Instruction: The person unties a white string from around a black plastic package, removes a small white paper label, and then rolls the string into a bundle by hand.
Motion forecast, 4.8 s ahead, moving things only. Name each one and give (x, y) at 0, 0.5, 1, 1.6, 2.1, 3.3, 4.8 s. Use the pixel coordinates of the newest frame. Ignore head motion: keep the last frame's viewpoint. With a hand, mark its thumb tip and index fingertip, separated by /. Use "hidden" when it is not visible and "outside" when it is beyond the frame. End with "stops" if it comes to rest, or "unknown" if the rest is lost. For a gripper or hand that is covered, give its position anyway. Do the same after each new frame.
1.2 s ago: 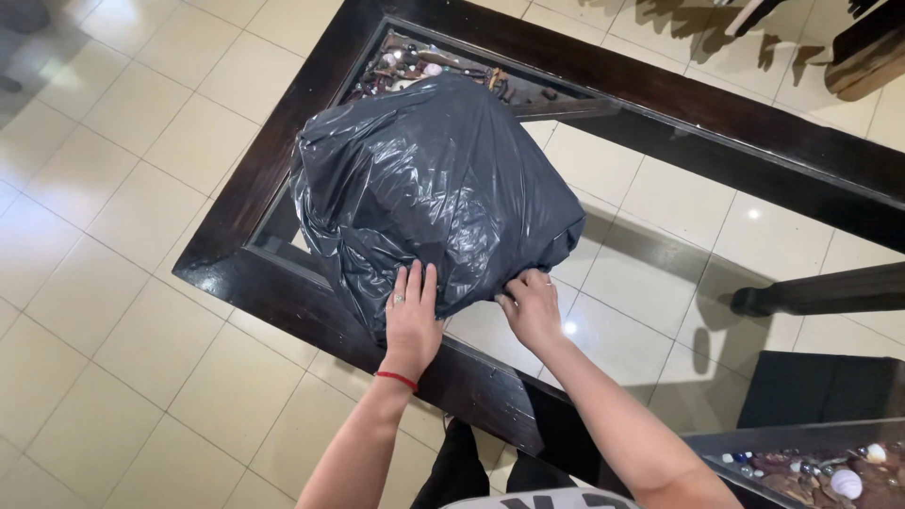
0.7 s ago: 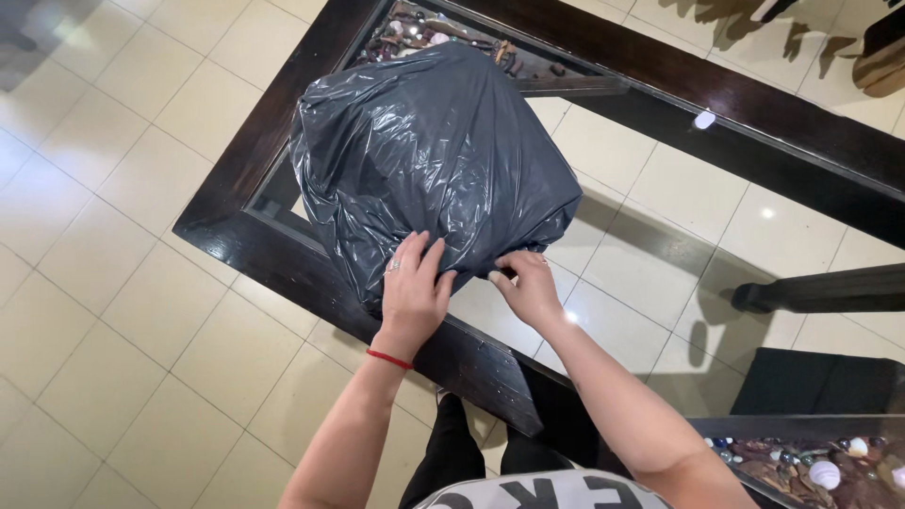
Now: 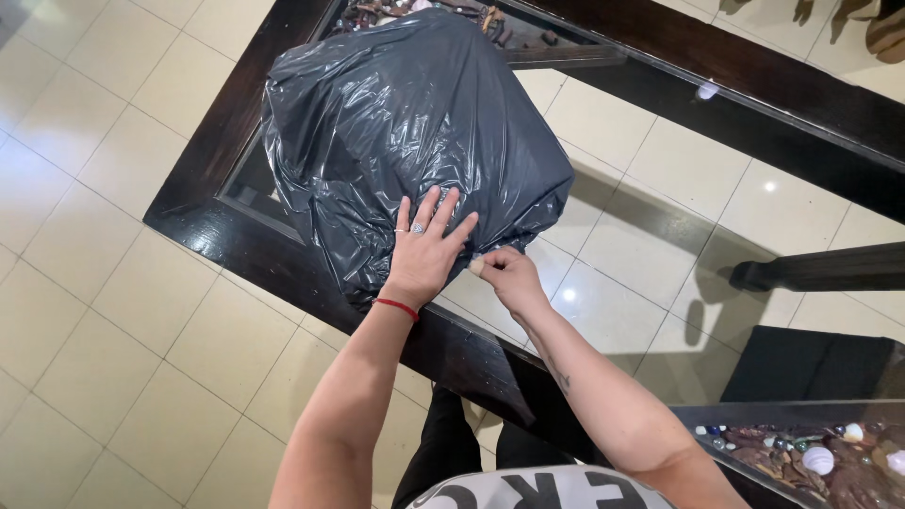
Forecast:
small whitish paper label: (477, 264) (480, 274) (477, 267) (525, 272) (569, 277) outside outside
left hand: (466, 241)/(476, 216) (468, 273)/(473, 252) (467, 265)/(471, 262) (463, 263)/(466, 264) (497, 271)/(499, 263) outside outside
right hand: (473, 265)/(477, 262) (475, 274)/(475, 268) (478, 268)/(476, 251) (478, 279)/(475, 281) (562, 273)/(565, 259) outside outside

